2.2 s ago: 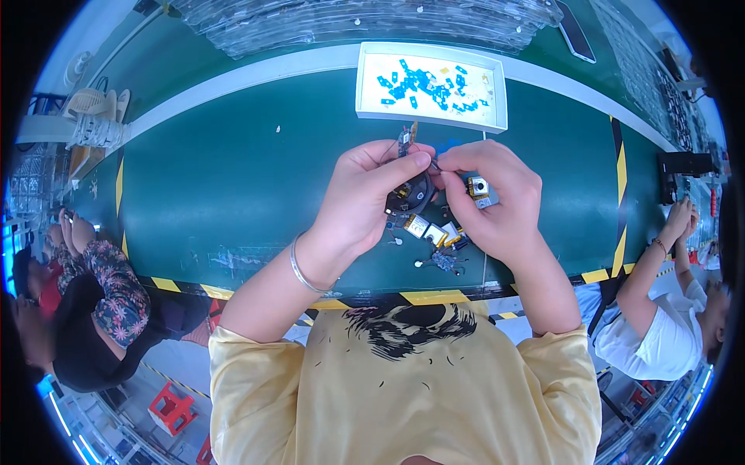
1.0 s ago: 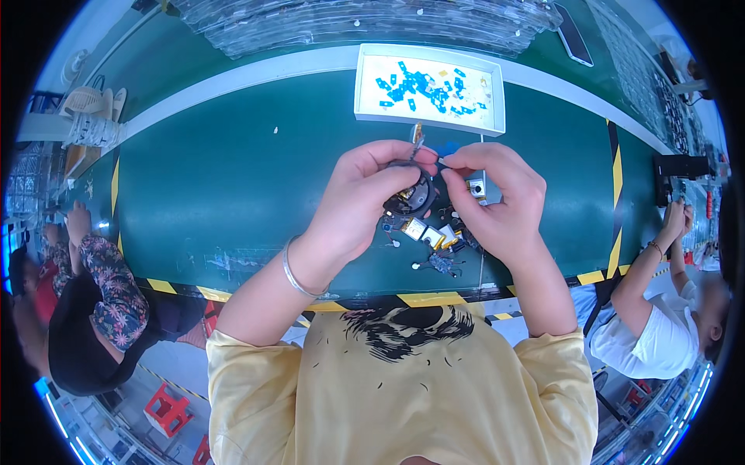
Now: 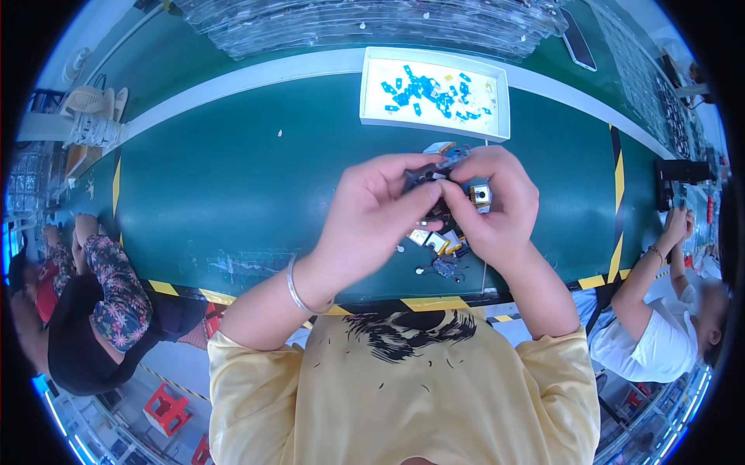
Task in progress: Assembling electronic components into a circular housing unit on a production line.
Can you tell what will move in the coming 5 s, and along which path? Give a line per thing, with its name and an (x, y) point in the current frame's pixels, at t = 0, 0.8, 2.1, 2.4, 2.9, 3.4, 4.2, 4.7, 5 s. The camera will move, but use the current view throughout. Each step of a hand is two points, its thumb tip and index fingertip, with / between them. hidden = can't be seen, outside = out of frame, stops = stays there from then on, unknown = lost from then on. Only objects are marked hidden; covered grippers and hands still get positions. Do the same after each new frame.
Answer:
round black housing with wired circuit board: (432, 186) (597, 174) (615, 196) stops
circuit board with wired battery: hidden (413, 229) (434, 196) (436, 199) (343, 161) (336, 161) stops
circuit board with wired battery: (480, 195) (480, 195) (480, 195) (480, 195) (480, 195) (470, 201) (442, 217) (433, 212) (430, 214)
left hand: (428, 188)/(442, 160) (381, 241)/(400, 235) (426, 188)/(434, 186) (427, 195)/(433, 193) (333, 139)/(331, 124) (449, 212)/(459, 188) (436, 203)/(441, 217) (427, 199)/(439, 204) (430, 196)/(444, 201)
right hand: (445, 183)/(458, 167) (614, 173)/(613, 170) (448, 180)/(447, 167) (455, 176)/(460, 175) (484, 180)/(477, 167) (478, 192)/(477, 186) (443, 184)/(446, 179) (444, 191)/(448, 188) (497, 118)/(494, 106)

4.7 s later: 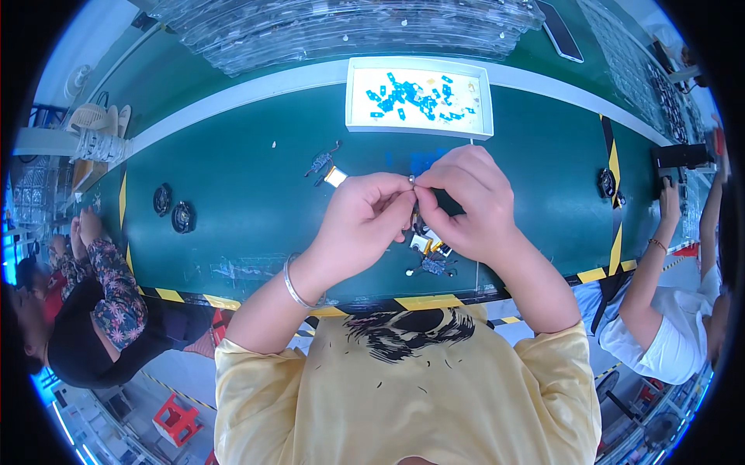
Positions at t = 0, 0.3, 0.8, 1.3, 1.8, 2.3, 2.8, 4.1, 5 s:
round black watch housing: (183, 216) (183, 216) (183, 216) (178, 218) (218, 193) (250, 208) (387, 171) (408, 185) (391, 183)
circuit board with wired battery: (417, 209) (415, 211) (403, 201) (460, 185) (446, 185) (479, 156) (475, 169) (457, 197) (433, 180)
left hand: (412, 197)/(424, 202) (414, 194)/(429, 199) (404, 177)/(427, 184) (179, 213)/(165, 208) (230, 197)/(225, 173) (239, 202)/(246, 165) (392, 176)/(407, 152) (415, 184)/(427, 158) (400, 171)/(413, 162)
right hand: (427, 189)/(429, 185) (476, 116)/(472, 104) (415, 202)/(417, 178) (456, 182)/(455, 173) (446, 181)/(446, 172) (474, 153)/(480, 123) (467, 169)/(472, 159) (433, 194)/(441, 183) (446, 178)/(447, 167)

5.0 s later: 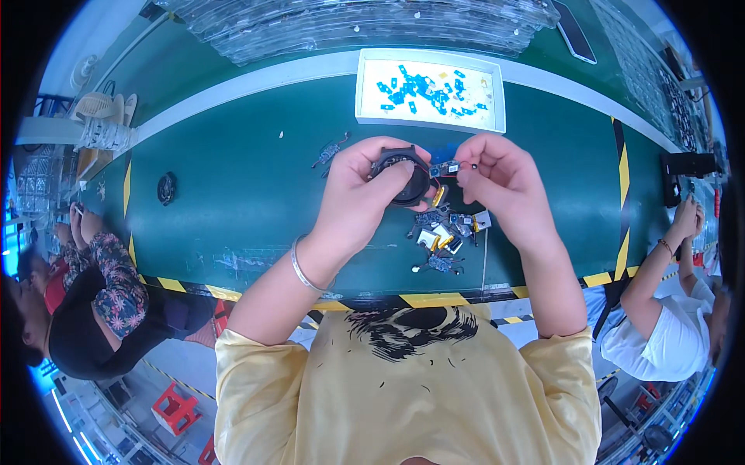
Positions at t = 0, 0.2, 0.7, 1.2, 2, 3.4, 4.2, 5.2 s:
round black watch housing: (400, 177) (407, 186) (424, 215) (415, 207) (404, 208) (390, 193) (424, 189) (404, 189)
circuit board with wired battery: (443, 176) (450, 182) (448, 177) (416, 161) (411, 162) (393, 146) (431, 146) (412, 142)
left hand: (410, 164)/(423, 157) (412, 174)/(428, 164) (428, 189)/(440, 180) (429, 170)/(442, 183) (430, 181)/(438, 185) (413, 162)/(411, 167) (420, 188)/(436, 155) (410, 167)/(427, 158)
right hand: (457, 174)/(458, 163) (467, 175)/(470, 154) (464, 170)/(473, 150) (453, 184)/(451, 179) (452, 200)/(451, 190) (500, 159)/(493, 153) (452, 182)/(457, 171) (461, 157)/(454, 142)

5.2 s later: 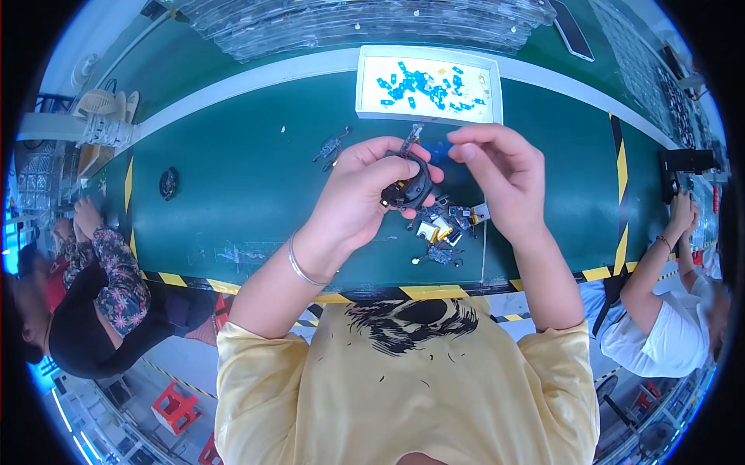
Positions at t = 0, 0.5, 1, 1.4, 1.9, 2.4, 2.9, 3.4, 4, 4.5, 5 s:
round black watch housing: (405, 181) (578, 168) (628, 166) stops
round black watch housing: (169, 183) (169, 183) (169, 183) (169, 183) (262, 155) (402, 168) (409, 176) (412, 176) (408, 169) (395, 169) (405, 172)
circuit board with wired battery: (332, 148) (338, 153) (404, 154) (417, 187) (468, 158) (478, 151) (458, 181) (460, 176) (446, 165) (437, 170) (446, 143)
circuit board with wired battery: (413, 136) (601, 163) (639, 174) stops
left hand: (411, 160)/(427, 152) (346, 149)/(344, 136) (393, 147)/(390, 143) (244, 164)/(242, 156) (268, 154)/(263, 148) (412, 177)/(414, 165) (414, 182)/(427, 162) (419, 180)/(429, 150) (415, 173)/(429, 148) (407, 162)/(417, 151) (403, 162)/(421, 157)
right hand: (460, 151)/(454, 136) (609, 155)/(604, 150) (455, 189)/(471, 160) (442, 184)/(441, 175) (485, 142)/(477, 139) (467, 156)/(466, 142) (437, 178)/(448, 170) (437, 173)/(450, 165) (430, 167)/(443, 159) (428, 177)/(430, 164) (460, 150)/(450, 136)

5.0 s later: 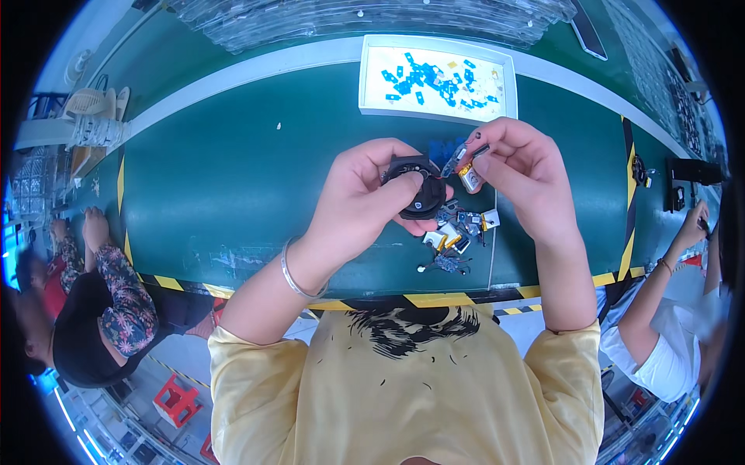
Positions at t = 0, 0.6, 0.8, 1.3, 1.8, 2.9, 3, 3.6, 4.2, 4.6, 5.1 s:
round black watch housing: (414, 187) (437, 223) (411, 184) (384, 178) (397, 185) (421, 180) (413, 178) (486, 164) (589, 178) (622, 186) (622, 186)
circuit board with wired battery: (464, 165) (430, 175) (414, 135) (389, 131) (395, 133) (444, 140) (431, 136) (501, 146) (637, 196) stops
circuit board with wired battery: (428, 208) (428, 208) (428, 208) (428, 208) (428, 208) (428, 208) (428, 208) (428, 208) (449, 209) (432, 223) (419, 201)
left hand: (413, 174)/(431, 167) (435, 190)/(449, 182) (419, 157)/(427, 147) (403, 149)/(403, 147) (412, 149)/(417, 146) (423, 174)/(436, 141) (411, 155)/(422, 136) (454, 190)/(450, 166) (428, 198)/(431, 196) (429, 197)/(418, 159) (427, 193)/(438, 184)
right hand: (476, 163)/(465, 147) (460, 170)/(454, 159) (451, 176)/(452, 171) (462, 156)/(457, 149) (434, 179)/(435, 166) (443, 165)/(443, 156) (443, 166)/(439, 157) (523, 133)/(520, 124) (588, 149)/(588, 129) (443, 188)/(436, 183) (439, 172)/(433, 162)

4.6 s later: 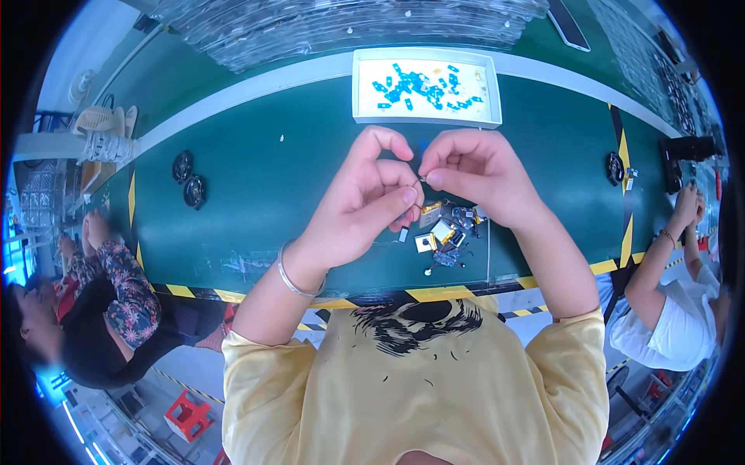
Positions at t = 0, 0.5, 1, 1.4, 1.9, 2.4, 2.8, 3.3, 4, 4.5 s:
round black watch housing: (194, 192) (194, 192) (194, 192) (194, 192) (194, 192) (194, 192) (194, 194) (355, 164) (415, 184) (418, 185)
circuit board with wired battery: (421, 212) (407, 193) (399, 195) (393, 194) (395, 193) (411, 163) (439, 165) (463, 172) (464, 186) (463, 196)
left hand: (416, 188)/(404, 155) (416, 187)/(425, 177) (416, 185)/(419, 172) (411, 181)/(416, 171) (414, 183)/(416, 172) (406, 157)/(415, 128) (189, 188)/(179, 206) (357, 166)/(360, 152) (419, 180)/(428, 161) (421, 186)/(431, 162)
right hand: (430, 180)/(423, 176) (426, 167)/(419, 158) (429, 172)/(427, 160) (433, 173)/(436, 164) (437, 169)/(440, 162) (426, 172)/(426, 150) (450, 167)/(452, 159) (452, 173)/(456, 160) (446, 182)/(454, 174) (443, 184)/(453, 178)

